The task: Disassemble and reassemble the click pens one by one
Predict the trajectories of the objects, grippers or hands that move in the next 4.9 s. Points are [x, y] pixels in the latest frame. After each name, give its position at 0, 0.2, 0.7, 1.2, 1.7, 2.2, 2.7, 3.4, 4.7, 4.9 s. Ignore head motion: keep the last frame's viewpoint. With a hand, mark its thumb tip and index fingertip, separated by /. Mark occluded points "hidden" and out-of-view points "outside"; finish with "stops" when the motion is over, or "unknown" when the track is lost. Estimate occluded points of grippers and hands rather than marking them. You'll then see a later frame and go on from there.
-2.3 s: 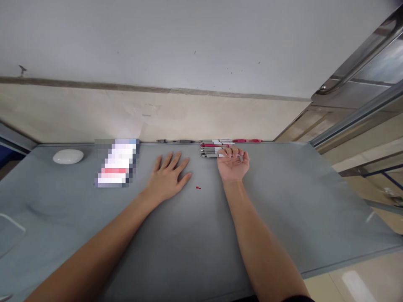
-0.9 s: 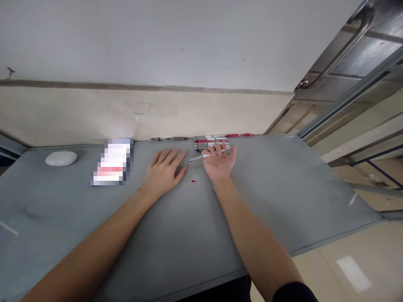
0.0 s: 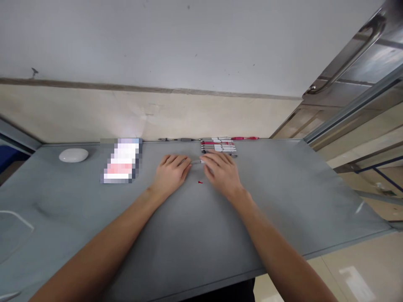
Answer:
white click pen with gray grip: [205, 161] [197, 162] [208, 158] [213, 155] [213, 155] [221, 155] [234, 156] stops
black click pen with clear barrel: [174, 139] [174, 139] [174, 139] [174, 139] [174, 139] [174, 139] [174, 139] [175, 139] [187, 158] [188, 169]
left hand: [190, 165]/[192, 163] [190, 165]/[193, 163] [191, 166]/[191, 154] [191, 167]/[191, 155] [191, 167]/[191, 158] [189, 168]/[189, 158] [188, 166]/[189, 158] [182, 144]/[185, 143] [194, 147]/[195, 147] [198, 156]/[199, 156]
right hand: [208, 164]/[200, 160] [206, 165]/[195, 163] [219, 158]/[210, 157] [221, 156]/[213, 154] [221, 157]/[212, 154] [211, 162]/[203, 157] [205, 169]/[200, 162] [206, 160]/[200, 153] [206, 152]/[202, 150] [210, 149]/[209, 146]

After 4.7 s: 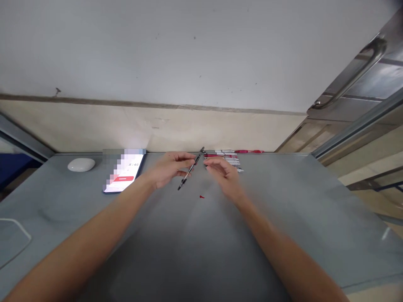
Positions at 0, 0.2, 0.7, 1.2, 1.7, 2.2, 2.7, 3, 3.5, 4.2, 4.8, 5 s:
black click pen with clear barrel: [189, 172] [190, 184] [192, 180] [194, 179] [194, 178] [194, 178] [196, 178] [196, 178] [195, 179] [191, 180] stops
left hand: [196, 161]/[198, 160] [200, 170]/[202, 170] [200, 176]/[201, 176] [198, 179]/[198, 175] [199, 179]/[200, 178] [199, 180]/[200, 185] [199, 179]/[201, 177] [199, 182]/[200, 182] [198, 181]/[200, 181] [196, 182]/[198, 188] stops
right hand: [209, 166]/[205, 164] [212, 163]/[212, 160] [210, 157]/[212, 159] [212, 156]/[214, 158] [209, 158]/[213, 160] [208, 159]/[210, 160] [209, 158]/[213, 160] [207, 160]/[210, 161] [207, 159]/[212, 163] [206, 161]/[209, 162] stops

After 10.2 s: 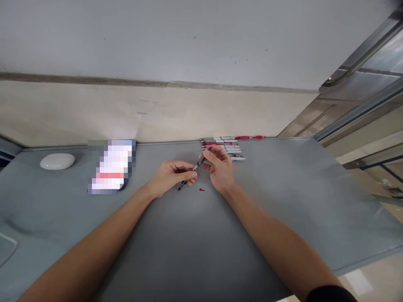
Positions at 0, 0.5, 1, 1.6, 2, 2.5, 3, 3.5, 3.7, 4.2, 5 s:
black click pen with clear barrel: [190, 174] [190, 176] [189, 173] [189, 174] [189, 174] [189, 173] [190, 173] [189, 173] [188, 174] [183, 177] [178, 167]
black ink refill: hidden hidden hidden hidden hidden hidden hidden hidden hidden [198, 161] [180, 147]
left hand: [197, 174]/[198, 172] [196, 172]/[197, 180] [198, 172]/[197, 177] [199, 173]/[199, 172] [197, 169]/[198, 180] [200, 172]/[198, 171] [198, 169]/[198, 176] [198, 172]/[196, 178] [196, 169]/[199, 177] [193, 169]/[197, 169] [181, 157]/[185, 154]
right hand: [205, 151]/[209, 150] [205, 152]/[207, 149] [204, 152]/[208, 150] [205, 151]/[209, 150] [206, 152]/[208, 149] [206, 150]/[209, 149] [207, 150]/[208, 147] [206, 150]/[207, 147] [208, 150]/[208, 146] [211, 145]/[211, 142] [201, 144]/[199, 141]

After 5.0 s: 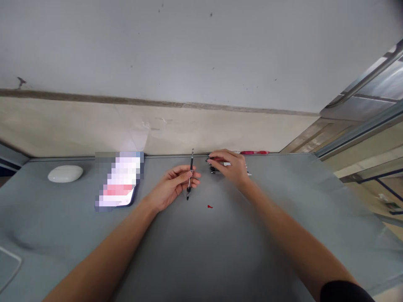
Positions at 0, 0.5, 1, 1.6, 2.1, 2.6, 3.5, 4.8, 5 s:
black click pen with clear barrel: [190, 184] [191, 183] [191, 183] [195, 185] [198, 194] [198, 193] [193, 195] [188, 185] [190, 186]
dark gray pen grip section: [215, 169] hidden hidden [195, 172] stops
black ink refill: [192, 163] [194, 164] [194, 165] [201, 169] [210, 180] [209, 182] [231, 170] [229, 190] [229, 189]
left hand: [193, 174]/[196, 170] [194, 174]/[196, 171] [195, 175]/[197, 171] [201, 178]/[203, 173] [208, 190]/[211, 185] [205, 190]/[206, 186] [197, 187]/[201, 182] [187, 180]/[187, 173] [190, 182]/[188, 174]
right hand: [211, 160]/[209, 157] [209, 173]/[203, 173] [207, 176]/[203, 176] [223, 168]/[220, 169] [219, 175]/[220, 170] [215, 179]/[217, 173] [241, 160]/[244, 157] [232, 179]/[226, 172] [232, 177]/[226, 171]

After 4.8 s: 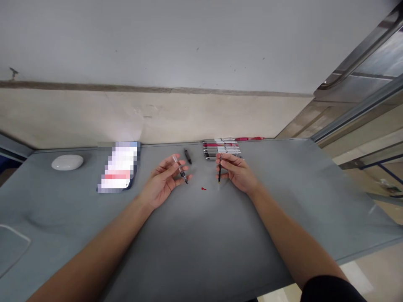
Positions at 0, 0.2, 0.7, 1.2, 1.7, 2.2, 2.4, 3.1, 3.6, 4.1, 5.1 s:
black click pen with clear barrel: [180, 169] [182, 169] [184, 171] [184, 171] [184, 171] [183, 170] [183, 170] [187, 158] [190, 162] stops
black ink refill: [220, 172] [219, 171] [221, 168] [221, 168] [221, 168] [220, 168] [220, 169] [207, 163] [209, 163] stops
left hand: [179, 164]/[179, 158] [182, 165]/[180, 159] [184, 166]/[182, 160] [183, 166]/[181, 160] [184, 167]/[181, 160] [182, 165]/[179, 159] [182, 165]/[179, 159] [191, 153]/[186, 147] [194, 156]/[190, 149] stops
right hand: [222, 162]/[217, 156] [222, 160]/[218, 155] [226, 157]/[224, 152] [224, 158]/[224, 153] [223, 159]/[222, 154] [223, 158]/[222, 153] [223, 158]/[222, 153] [211, 151]/[209, 146] [212, 151]/[211, 145] [217, 150]/[216, 144] [215, 152]/[214, 146]

